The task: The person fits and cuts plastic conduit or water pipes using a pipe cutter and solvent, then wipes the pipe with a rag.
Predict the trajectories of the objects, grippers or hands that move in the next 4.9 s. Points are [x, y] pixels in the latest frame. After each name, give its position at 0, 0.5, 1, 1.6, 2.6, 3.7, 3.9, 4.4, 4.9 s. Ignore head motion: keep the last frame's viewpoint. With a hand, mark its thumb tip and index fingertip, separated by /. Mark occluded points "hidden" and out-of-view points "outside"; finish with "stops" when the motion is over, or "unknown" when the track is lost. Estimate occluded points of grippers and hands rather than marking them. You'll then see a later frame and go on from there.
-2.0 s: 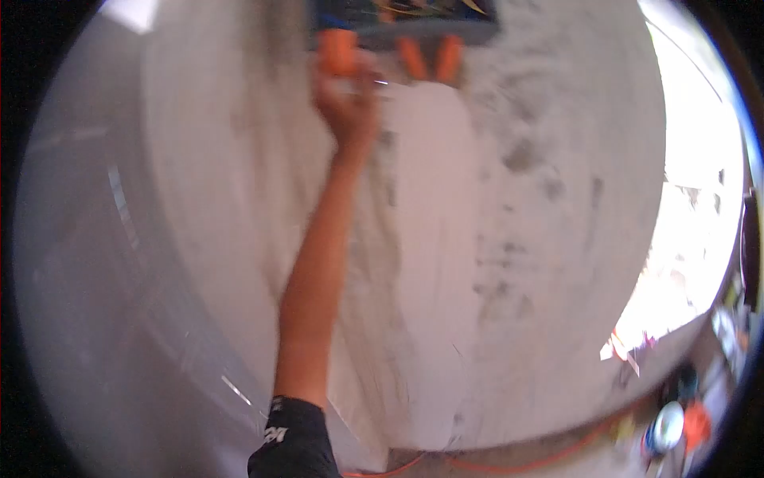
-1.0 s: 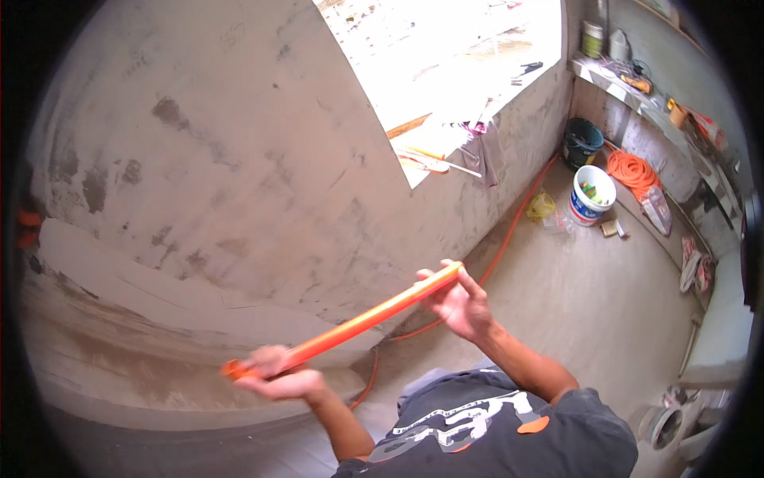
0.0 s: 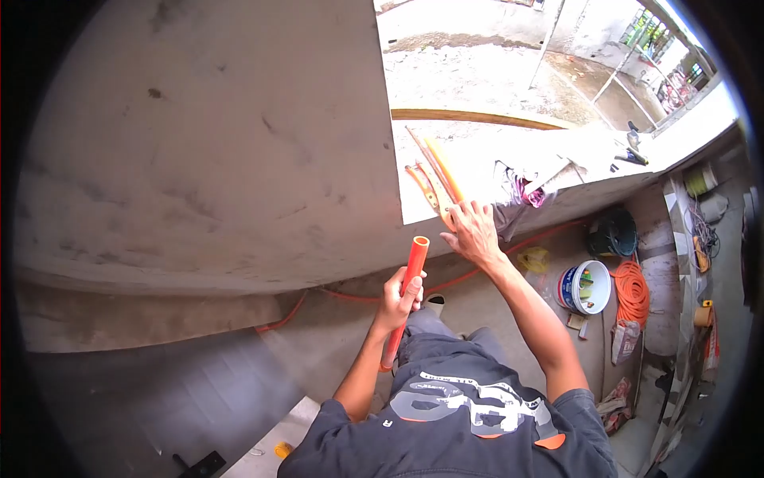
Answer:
long orange pipe with elbow fitting: [403, 306] [436, 274] [486, 315] [495, 283] [544, 276] [562, 305] [560, 304] [554, 319] [559, 322]
short orange pipe: [444, 171] [444, 171] [444, 171] [525, 228] [636, 194] [627, 246] [627, 249] [600, 251] [602, 255]
left hand: [418, 277]/[424, 277] [452, 268]/[446, 262] [516, 271]/[495, 259] [576, 288]/[566, 275] [541, 245]/[515, 213] [601, 303]/[571, 259] [593, 294]/[566, 262] [581, 303]/[548, 270] [586, 317]/[554, 275]
right hand: [445, 235]/[452, 213] [473, 190]/[469, 185] [481, 182]/[476, 176] [528, 234]/[523, 242] [645, 201]/[621, 186] [636, 269]/[621, 232] [645, 252]/[608, 180] [627, 233]/[624, 216] [628, 243]/[621, 232]

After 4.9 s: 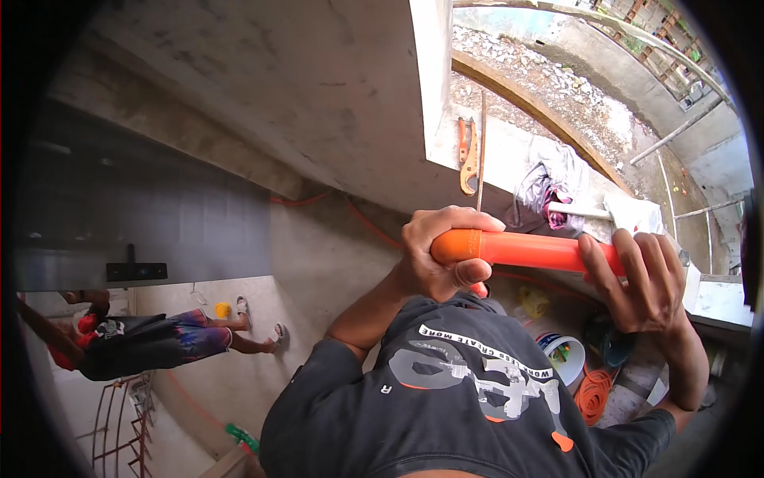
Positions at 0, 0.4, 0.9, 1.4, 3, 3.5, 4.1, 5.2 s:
long orange pipe with elbow fitting: [467, 270] [466, 276] [431, 275] [498, 199] [509, 208] [504, 216] [495, 232] [503, 191]
short orange pipe: [559, 253] [555, 261] [589, 247] [528, 242] hidden hidden [527, 233] [612, 311]
left hand: [494, 282]/[493, 227] [490, 293]/[484, 231] [476, 241]/[475, 237] [513, 66]/[524, 86] [518, 136]/[510, 125] unknown
right hand: [596, 270]/[587, 233] [582, 286]/[578, 243] [617, 257]/[620, 255] [501, 255]/[503, 243] [504, 251]/[505, 253] unknown

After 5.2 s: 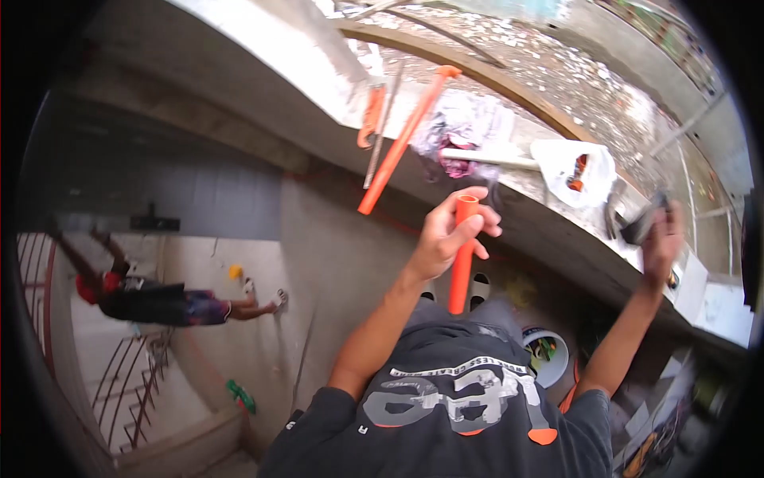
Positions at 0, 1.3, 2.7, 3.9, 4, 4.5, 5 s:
short orange pipe: [463, 255] [268, 265] [287, 282] [301, 277] [309, 279] [289, 274] [297, 274]
gray piece of sandpaper: [642, 222] [227, 288] [269, 263] [273, 267] [271, 272] [269, 260] [270, 266]
left hand: [477, 218]/[480, 191] [214, 292]/[217, 282] [243, 289]/[253, 267] [246, 260]/[264, 263] [242, 260]/[263, 266] [236, 267]/[255, 253] [245, 256]/[264, 265]
right hand: [655, 210]/[653, 200] [274, 268]/[275, 245] [275, 285]/[279, 276] [298, 291]/[307, 277] [303, 287]/[314, 272] [289, 280]/[310, 280] [303, 283]/[310, 275]

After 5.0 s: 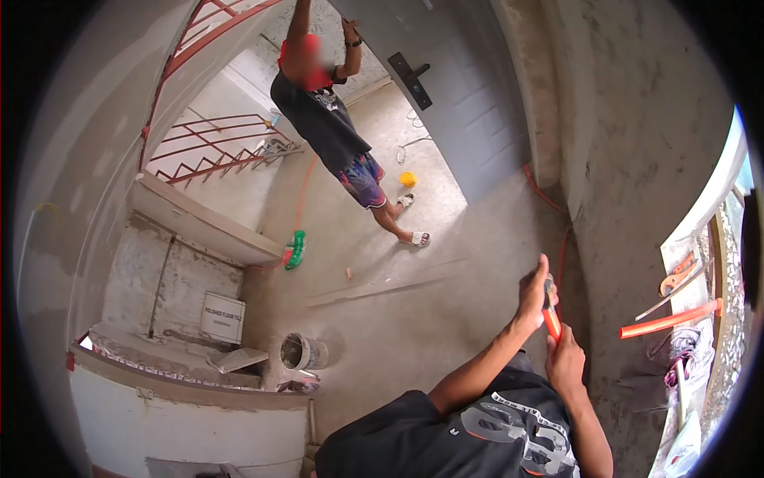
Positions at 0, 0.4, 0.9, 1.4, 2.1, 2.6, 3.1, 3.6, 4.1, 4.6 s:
short orange pipe: [553, 323] [556, 318] [554, 325] [582, 281] [544, 321] [601, 393] outside outside outside outside
gray piece of sandpaper: [548, 293] [552, 279] [553, 286] [588, 260] [554, 275] [611, 378] outside outside outside [591, 475]
left hand: [539, 256]/[542, 283] [554, 249]/[547, 272] [565, 254]/[549, 272] [593, 223]/[582, 250] [604, 238]/[582, 258] [630, 347]/[607, 366] outside outside outside [623, 464]/[602, 468]
right hand: [551, 336]/[559, 336] [550, 329]/[559, 340] [549, 327]/[559, 344] [574, 301]/[579, 301] [531, 351]/[536, 354] [601, 386]/[598, 400] outside outside outside outside

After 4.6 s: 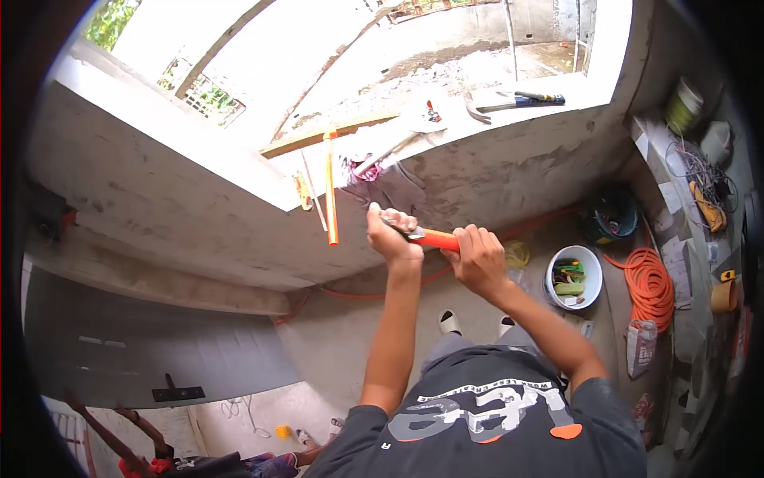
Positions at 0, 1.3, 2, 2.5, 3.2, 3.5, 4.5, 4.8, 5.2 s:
short orange pipe: [437, 240] [436, 246] [427, 259] [426, 320] [442, 216] [426, 205] [427, 279] [437, 225] [429, 234]
gray piece of sandpaper: [400, 228] [405, 235] [388, 220] [369, 287] [389, 208] [384, 206] [392, 243] [404, 212] [394, 208]
left hand: [376, 202]/[386, 223] [397, 195]/[399, 222] [406, 204]/[402, 227] [365, 295]/[373, 277] [384, 180]/[392, 202] [363, 189]/[372, 203] [402, 225]/[391, 231] [406, 192]/[402, 206] [397, 190]/[393, 208]
right hand: [449, 252]/[458, 241] [436, 249]/[445, 247] [420, 274]/[430, 277] [427, 308]/[433, 306] [437, 208]/[451, 214] [424, 205]/[438, 207] [421, 300]/[434, 301] [429, 253]/[441, 256] [415, 267]/[428, 271]

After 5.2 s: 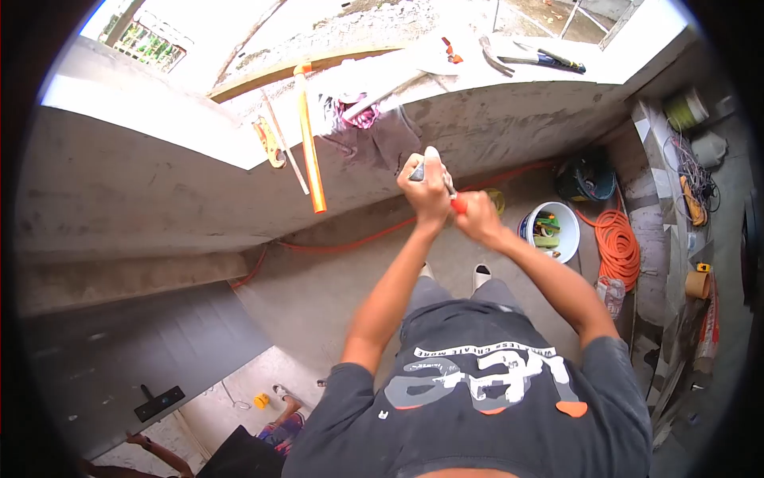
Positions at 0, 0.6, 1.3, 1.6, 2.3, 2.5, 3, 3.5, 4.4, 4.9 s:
short orange pipe: [455, 202] [451, 207] [461, 214] [453, 258] [439, 234] [464, 245] [453, 248] [430, 256] [417, 260] [415, 273]
gray piece of sandpaper: [431, 176] [418, 190] [437, 195] [428, 226] [327, 184] [352, 208] [408, 244] [386, 232] [386, 228] [374, 239]
left hand: [436, 152]/[430, 175] [406, 162]/[412, 182] [440, 177]/[432, 193] [441, 201]/[424, 212] [299, 164]/[313, 177] [321, 193]/[333, 196] [401, 226]/[412, 222] [351, 226]/[374, 211] [353, 218]/[389, 217] [343, 231]/[376, 227]
right hand: [439, 242]/[453, 246] [456, 211]/[463, 207] [449, 230]/[458, 232] [445, 283]/[449, 285] [424, 262]/[447, 265] [454, 261]/[460, 270] [448, 268]/[456, 254] [436, 274]/[437, 257] [419, 266]/[423, 273] [426, 291]/[427, 275]

